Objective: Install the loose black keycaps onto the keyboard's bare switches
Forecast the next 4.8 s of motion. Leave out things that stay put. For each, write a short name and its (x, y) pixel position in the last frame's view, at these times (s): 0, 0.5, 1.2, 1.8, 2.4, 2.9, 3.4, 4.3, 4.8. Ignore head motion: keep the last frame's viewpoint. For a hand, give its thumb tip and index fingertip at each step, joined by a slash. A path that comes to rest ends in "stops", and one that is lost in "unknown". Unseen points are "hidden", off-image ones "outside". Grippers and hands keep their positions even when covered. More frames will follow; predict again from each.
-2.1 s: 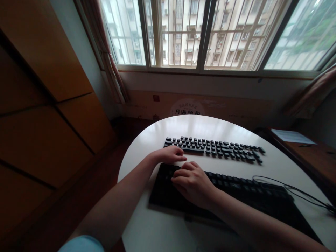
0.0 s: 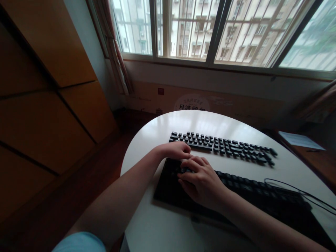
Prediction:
black keycap: (188, 134) (188, 134) (188, 134) (189, 129) (186, 128) (200, 158) (183, 175) (183, 177) (183, 179)
left hand: (191, 158)/(186, 160) (193, 158)/(185, 159) (192, 158)/(185, 159) (191, 162)/(185, 162) (191, 165)/(186, 163) (189, 163)/(182, 163) (179, 175)/(184, 163) stops
right hand: (181, 180)/(179, 180) (183, 178)/(181, 179) (180, 180)/(181, 180) (190, 129)/(188, 129) (187, 128)/(185, 127) (202, 161)/(198, 161) (188, 178)/(183, 179) (187, 180)/(183, 183) (187, 183)/(181, 181)

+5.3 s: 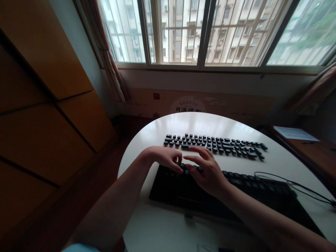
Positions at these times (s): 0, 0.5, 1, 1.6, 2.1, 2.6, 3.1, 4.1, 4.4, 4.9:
black keycap: (186, 135) (186, 135) (186, 135) (183, 127) (183, 179) stops
left hand: (181, 173)/(179, 165) (180, 178)/(180, 165) (187, 168)/(179, 164) (184, 170)/(179, 164) (186, 163)/(179, 163) (187, 165)/(179, 164) (186, 166)/(179, 164) (185, 172)/(180, 164) (183, 180)/(185, 165) (176, 177)/(187, 164)
right hand: (189, 165)/(183, 159) (196, 145)/(192, 143) (189, 132)/(186, 131) (185, 130)/(184, 129) (185, 182)/(181, 181) (185, 181)/(183, 182) (185, 181)/(182, 182) (193, 173)/(188, 172) (201, 168)/(192, 167) (199, 134)/(195, 133)

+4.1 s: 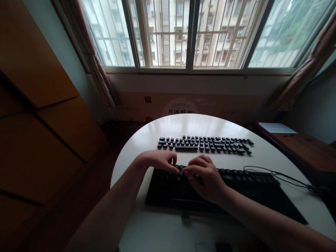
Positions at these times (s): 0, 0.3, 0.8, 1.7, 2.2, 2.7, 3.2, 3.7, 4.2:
black keycap: (184, 137) (184, 137) (184, 137) (181, 132) (184, 170) (185, 179) stops
left hand: (179, 174)/(174, 166) (178, 182)/(179, 167) (170, 180)/(181, 166) (172, 180)/(180, 168) (175, 178)/(180, 168) (177, 175)/(180, 167) (183, 152)/(176, 157) (185, 158)/(177, 160) (184, 161)/(178, 161)
right hand: (187, 174)/(182, 173) (194, 169)/(185, 168) (191, 136)/(187, 135) (182, 132)/(180, 131) (187, 174)/(184, 175) (186, 182)/(185, 181) (185, 183)/(184, 184) stops

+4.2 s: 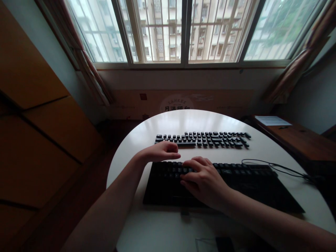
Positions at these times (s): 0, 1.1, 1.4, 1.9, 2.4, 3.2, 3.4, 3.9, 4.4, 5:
black keycap: (186, 133) (186, 133) (186, 133) (186, 133) (186, 133) (184, 131) (183, 128) (190, 171) (188, 175) (190, 175)
left hand: (182, 158)/(175, 158) (184, 177)/(191, 162) (183, 178)/(190, 163) (183, 176)/(189, 162) (182, 178)/(188, 163) (182, 178)/(188, 163) (182, 178)/(188, 163) (183, 176)/(188, 163) (187, 172)/(190, 163) (191, 175)/(191, 164)
right hand: (183, 181)/(181, 181) (210, 153)/(201, 153) (198, 135)/(192, 135) (186, 131)/(186, 130) (185, 131)/(186, 130) (185, 132)/(184, 131) (183, 128)/(183, 128) (195, 174)/(190, 171) (191, 179)/(188, 177) (192, 179)/(196, 177)

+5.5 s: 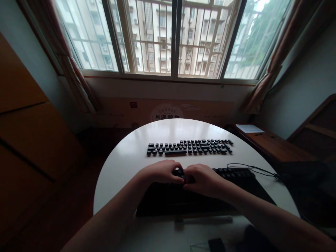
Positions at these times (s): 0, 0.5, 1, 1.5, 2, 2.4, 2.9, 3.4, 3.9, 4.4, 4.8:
black keycap: (182, 141) (182, 141) (182, 141) (181, 139) (179, 136) (190, 171) (188, 181) (187, 184) (188, 184) (193, 176) (191, 176)
left hand: (183, 184)/(183, 173) (183, 185)/(182, 171) (183, 185)/(182, 172) (183, 185)/(181, 172) (182, 184)/(182, 172) (183, 173)/(182, 172) (190, 168)/(182, 171) (186, 167)/(178, 173) (188, 179)/(180, 173) (191, 182)/(188, 171) (191, 183)/(188, 171)
right hand: (186, 188)/(190, 185) (187, 139)/(185, 140) (187, 139)/(181, 141) (181, 139)/(181, 138) (181, 137)/(180, 136) (194, 170)/(192, 170) (192, 184)/(188, 186) (191, 185)/(188, 188) (198, 187)/(188, 187) (200, 177)/(193, 178) (198, 175)/(191, 176)

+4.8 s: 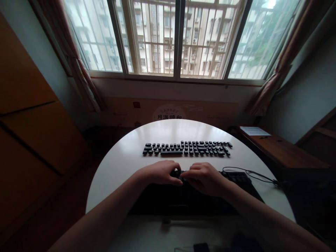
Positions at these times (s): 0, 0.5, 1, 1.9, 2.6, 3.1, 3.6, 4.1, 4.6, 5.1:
black keycap: (182, 142) (182, 142) (182, 142) (189, 143) (185, 183) stops
left hand: (182, 186)/(181, 173) (181, 187)/(180, 173) (181, 187)/(180, 173) (180, 188)/(180, 173) (181, 175)/(180, 174) (180, 168)/(173, 174) (180, 170)/(172, 175) stops
right hand: (189, 178)/(182, 179) (189, 142)/(186, 142) (184, 141)/(181, 140) (190, 145)/(189, 143) (189, 187)/(186, 188) (185, 188)/(184, 191) (186, 188)/(185, 188) (186, 187)/(190, 193) stops

